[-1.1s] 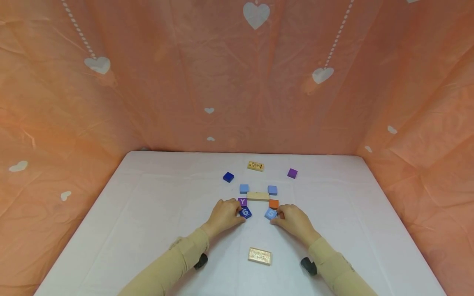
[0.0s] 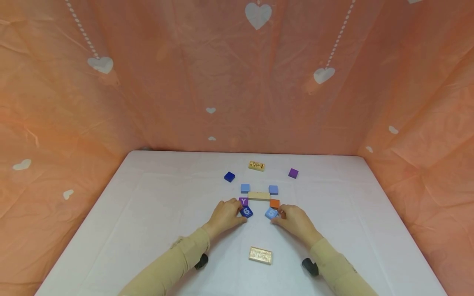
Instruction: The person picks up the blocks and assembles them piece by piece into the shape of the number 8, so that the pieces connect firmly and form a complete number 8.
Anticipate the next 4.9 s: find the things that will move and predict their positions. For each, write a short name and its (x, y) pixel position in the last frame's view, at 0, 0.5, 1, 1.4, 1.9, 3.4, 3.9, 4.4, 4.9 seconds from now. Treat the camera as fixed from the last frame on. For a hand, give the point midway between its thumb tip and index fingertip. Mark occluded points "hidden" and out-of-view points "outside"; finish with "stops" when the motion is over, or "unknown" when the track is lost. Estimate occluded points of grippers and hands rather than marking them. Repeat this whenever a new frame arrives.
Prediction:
printed wooden rectangular block: (261, 256) (261, 256) (261, 256) (260, 255) (261, 250) (258, 223) stops
right hand: (271, 218) (271, 225) (265, 248) (263, 255) (263, 252) (261, 225) stops

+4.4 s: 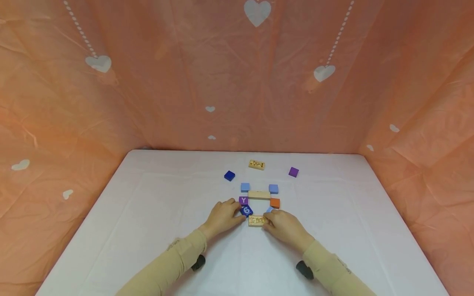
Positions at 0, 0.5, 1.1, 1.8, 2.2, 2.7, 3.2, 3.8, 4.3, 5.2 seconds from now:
plain purple square tile: (293, 172) (293, 172) (293, 172) (293, 172) (293, 172) (293, 172) (293, 172) (294, 172) (290, 174) (273, 177)
right hand: (260, 222) (261, 223) (261, 222) (266, 211) (278, 195) (287, 180) (296, 172) (295, 172) (291, 172) (274, 176)

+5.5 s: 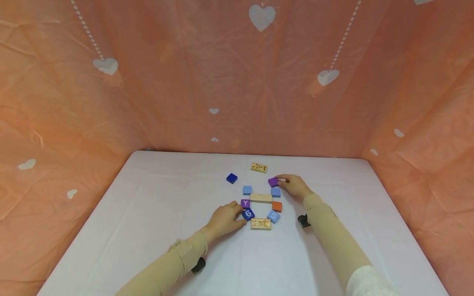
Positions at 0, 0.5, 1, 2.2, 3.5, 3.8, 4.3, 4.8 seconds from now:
left hand: (242, 217) (242, 217) (242, 217) (234, 205) (227, 179) (228, 179) (231, 179) (235, 179)

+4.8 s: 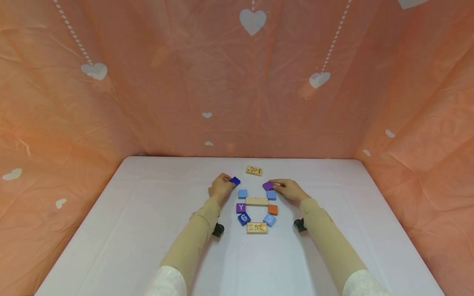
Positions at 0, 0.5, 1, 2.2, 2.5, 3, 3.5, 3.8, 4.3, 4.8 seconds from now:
plain dark blue square tile: (235, 181) (237, 181) (238, 181) (245, 184) stops
left hand: (230, 182) (231, 182) (233, 182) (238, 184) stops

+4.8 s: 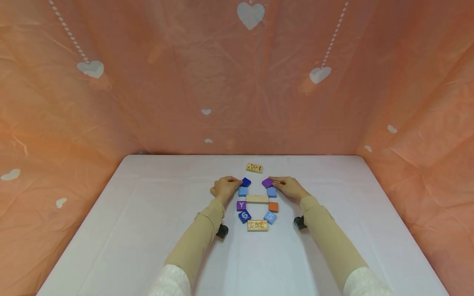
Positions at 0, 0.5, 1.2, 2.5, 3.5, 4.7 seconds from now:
right hand: (268, 181) (269, 177) (262, 170) (265, 178) stops

